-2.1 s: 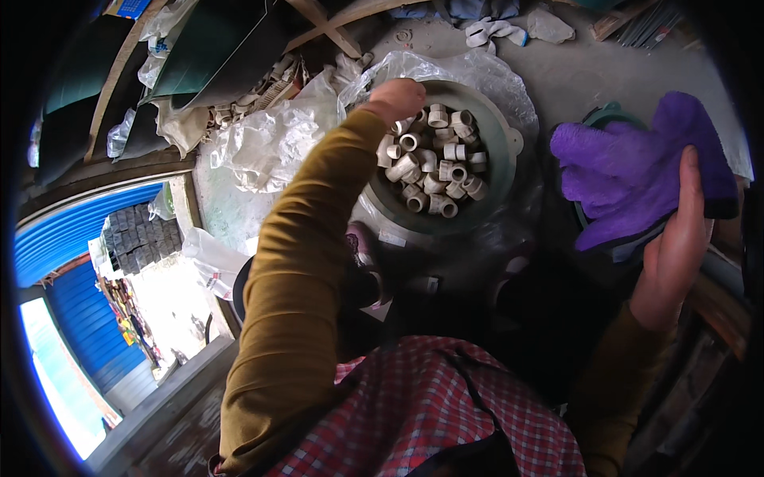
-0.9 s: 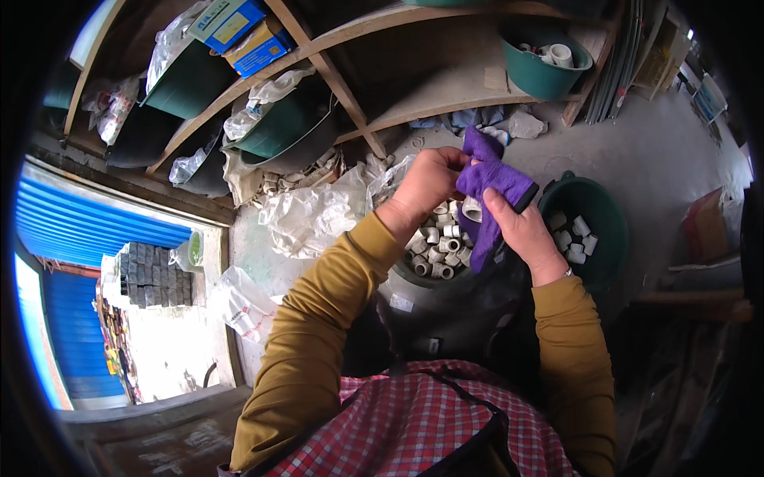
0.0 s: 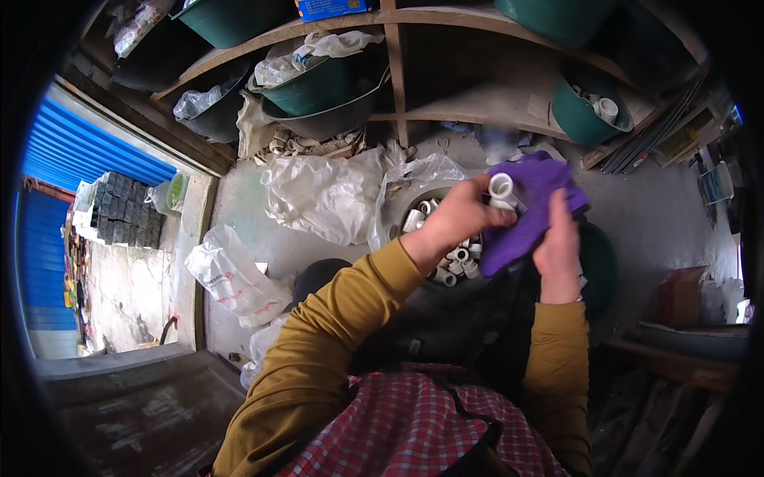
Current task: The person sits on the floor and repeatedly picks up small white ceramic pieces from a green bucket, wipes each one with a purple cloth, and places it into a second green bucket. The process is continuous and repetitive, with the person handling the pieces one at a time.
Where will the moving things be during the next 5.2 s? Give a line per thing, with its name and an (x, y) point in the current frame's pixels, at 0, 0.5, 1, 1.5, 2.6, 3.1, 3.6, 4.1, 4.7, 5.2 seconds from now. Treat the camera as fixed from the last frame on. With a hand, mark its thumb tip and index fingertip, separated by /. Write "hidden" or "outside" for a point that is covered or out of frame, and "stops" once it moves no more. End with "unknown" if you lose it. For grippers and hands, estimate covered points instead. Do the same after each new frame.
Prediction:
purple cloth: (531, 205) (511, 247) (522, 241) (514, 245) (537, 222) (536, 225) (534, 233) (533, 225) (529, 225) (513, 245)
white tee pipe fitting: (503, 192) (503, 213) (507, 229) (508, 214) (517, 219) (509, 221) (517, 233) (511, 235) (513, 227) (514, 221)
left hand: (506, 219)/(506, 196) (500, 226)/(504, 197) (505, 243)/(509, 202) (504, 226)/(505, 205) (519, 206)/(520, 196) (501, 207)/(511, 190) (507, 242)/(524, 198) (506, 240)/(519, 185) (504, 222)/(515, 164) (495, 223)/(512, 184)
right hand: (546, 190)/(534, 174) (540, 195)/(522, 196) (531, 203)/(518, 196) (532, 211)/(517, 201) (538, 217)/(528, 201) (544, 215)/(534, 200) (541, 211)/(532, 196) (538, 215)/(534, 198) (513, 245)/(523, 208) (528, 207)/(523, 202)

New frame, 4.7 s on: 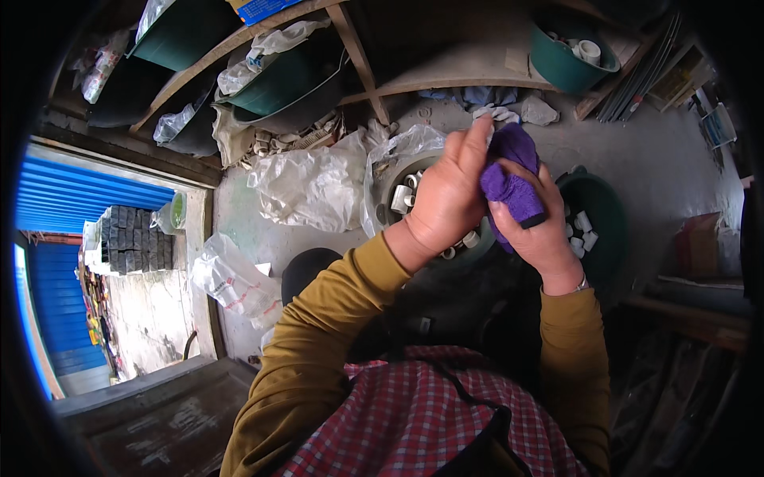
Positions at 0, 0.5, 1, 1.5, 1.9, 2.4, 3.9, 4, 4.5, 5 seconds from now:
purple cloth: (511, 181) (504, 206) (519, 160) (498, 236) (526, 235) (595, 219) (508, 229) (497, 237) (492, 214) (499, 190)
white tee pipe fitting: hidden hidden hidden hidden hidden hidden (497, 193) (492, 188) (492, 171) (484, 157)
left hand: (486, 182)/(483, 116) (478, 184)/(488, 139) (475, 184)/(480, 134) (486, 180)/(488, 143) (503, 187)/(504, 177) (497, 209)/(499, 201) (495, 216)/(497, 157) (493, 212)/(495, 150) (491, 188)/(493, 135) (485, 172)/(471, 128)
right hand: (497, 206)/(500, 163) (514, 163)/(509, 158) (507, 176)/(506, 155) (529, 177)/(506, 170) (554, 205)/(553, 206) (636, 190)/(636, 182) (531, 151)/(503, 153) (527, 149)/(496, 150) (516, 149)/(492, 143) (509, 162)/(492, 153)

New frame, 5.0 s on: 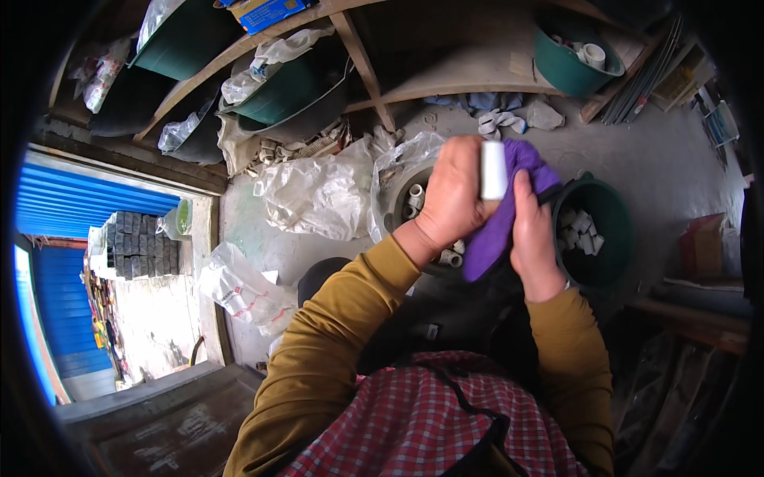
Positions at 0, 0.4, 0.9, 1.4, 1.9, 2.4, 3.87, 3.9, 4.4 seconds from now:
purple cloth: (507, 203) (529, 187) (508, 228) (491, 190) (526, 186) (547, 199) (520, 247) (520, 250) (533, 249)
white tee pipe fitting: (492, 169) (476, 147) (503, 179) (455, 151) (494, 159) (525, 165) (519, 207) (517, 206) (514, 188)
left hand: (493, 184)/(479, 140) (461, 134)/(486, 136) (502, 178)/(506, 156) (437, 141)/(471, 140) (502, 164)/(500, 133) (514, 196)/(516, 145) (502, 236)/(519, 151) (503, 236)/(517, 150) (507, 220)/(519, 137)
right hand: (517, 174)/(500, 164) (543, 182)/(529, 157) (544, 165)/(520, 161) (495, 192)/(505, 159) (509, 188)/(525, 158) (549, 183)/(552, 160) (549, 167)/(521, 167) (550, 170)/(520, 169) (543, 213)/(541, 194)

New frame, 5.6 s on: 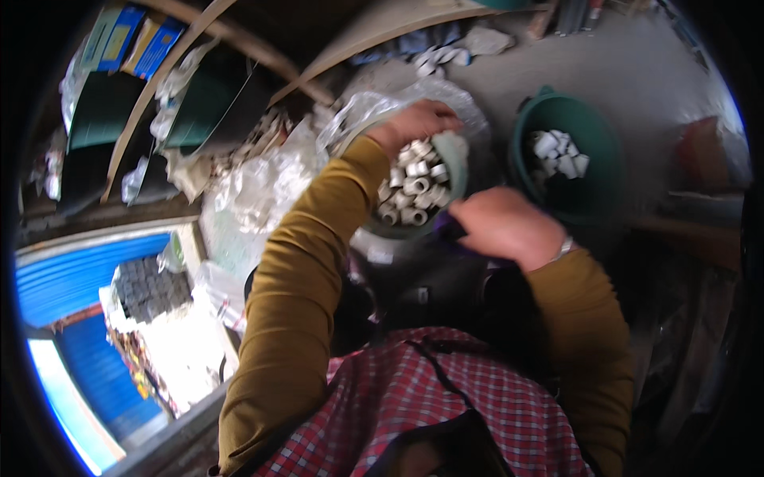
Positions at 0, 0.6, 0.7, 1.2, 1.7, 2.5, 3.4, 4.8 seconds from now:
purple cloth: (446, 227) (592, 92) (601, 96) (576, 96) (447, 128) (422, 111) (452, 151) (475, 123)
white tee pipe fitting: hidden hidden hidden (411, 141) (412, 101) (415, 128) (426, 130) (357, 93)
left hand: (456, 126)/(451, 121) (421, 187)/(425, 166) (418, 197)/(424, 176) (419, 151)/(414, 148) (429, 121)/(416, 78) (418, 155)/(412, 117) (421, 157)/(409, 102) (351, 118)/(335, 77)
right hand: (466, 236)/(462, 216) (656, 69)/(645, 63) (657, 73)/(646, 64) (624, 63)/(608, 61) (451, 80)/(430, 68) (428, 61)/(413, 74) (455, 73)/(435, 66) (446, 75)/(431, 57)

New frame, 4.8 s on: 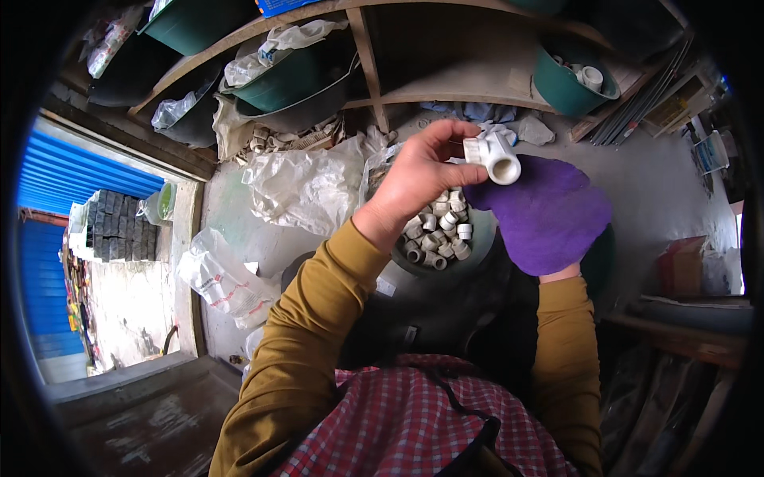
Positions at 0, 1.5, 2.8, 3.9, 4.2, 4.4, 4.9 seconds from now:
purple cloth: (547, 212) (547, 203) (521, 237) (518, 259) (506, 253) (509, 244) (603, 250)
white tee pipe fitting: (493, 157) (523, 174) (514, 214) (515, 203) (509, 187) (502, 185) (529, 215)
left hand: (483, 174)/(478, 135) (517, 209)/(515, 163) (494, 240)/(520, 182) (513, 230)/(498, 175) (509, 212)/(488, 163) (504, 196)/(492, 176) (529, 200)/(523, 221)
right hand: (545, 173)/(534, 152) (549, 186)/(541, 163) (545, 185)/(525, 175) (479, 237)/(510, 185) (503, 216)/(508, 195) (515, 214)/(505, 200) (620, 244)/(609, 229)

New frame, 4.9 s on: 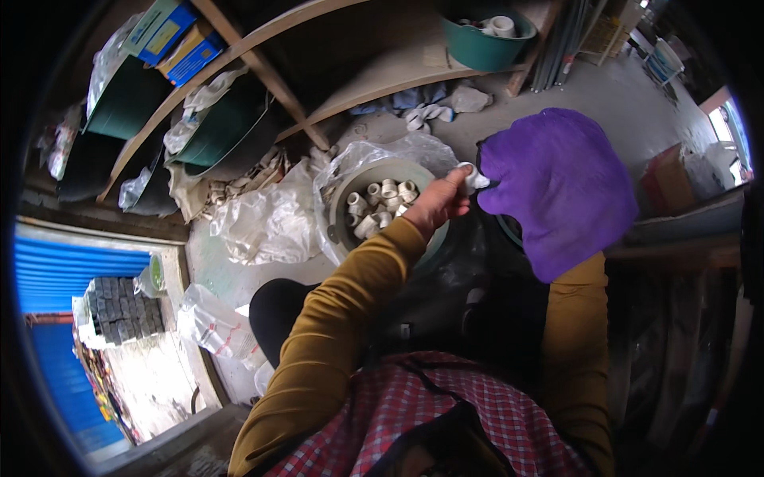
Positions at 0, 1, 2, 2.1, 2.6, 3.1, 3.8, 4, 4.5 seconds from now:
purple cloth: (559, 188) (429, 181) (468, 211) (484, 192) (504, 174) (486, 173) (455, 181) (459, 172) (442, 204)
white pipe fitting: hidden hidden hidden hidden hidden (392, 149) (367, 147) (384, 149) (424, 167)
left hand: (467, 164)/(471, 187) (404, 131)/(421, 138) (441, 122)/(452, 116) (401, 124)/(408, 122) (411, 220)/(417, 210) (396, 151)/(400, 152) (368, 143)/(383, 129) (389, 160)/(390, 126) (423, 178)/(413, 138)
right hand: (575, 176)/(558, 164) (466, 160)/(468, 169) (467, 160)/(458, 149) (485, 148)/(477, 136) (477, 177)/(481, 146) (465, 175)/(465, 149) (429, 176)/(416, 148) (421, 159)/(410, 137) (396, 190)/(397, 151)

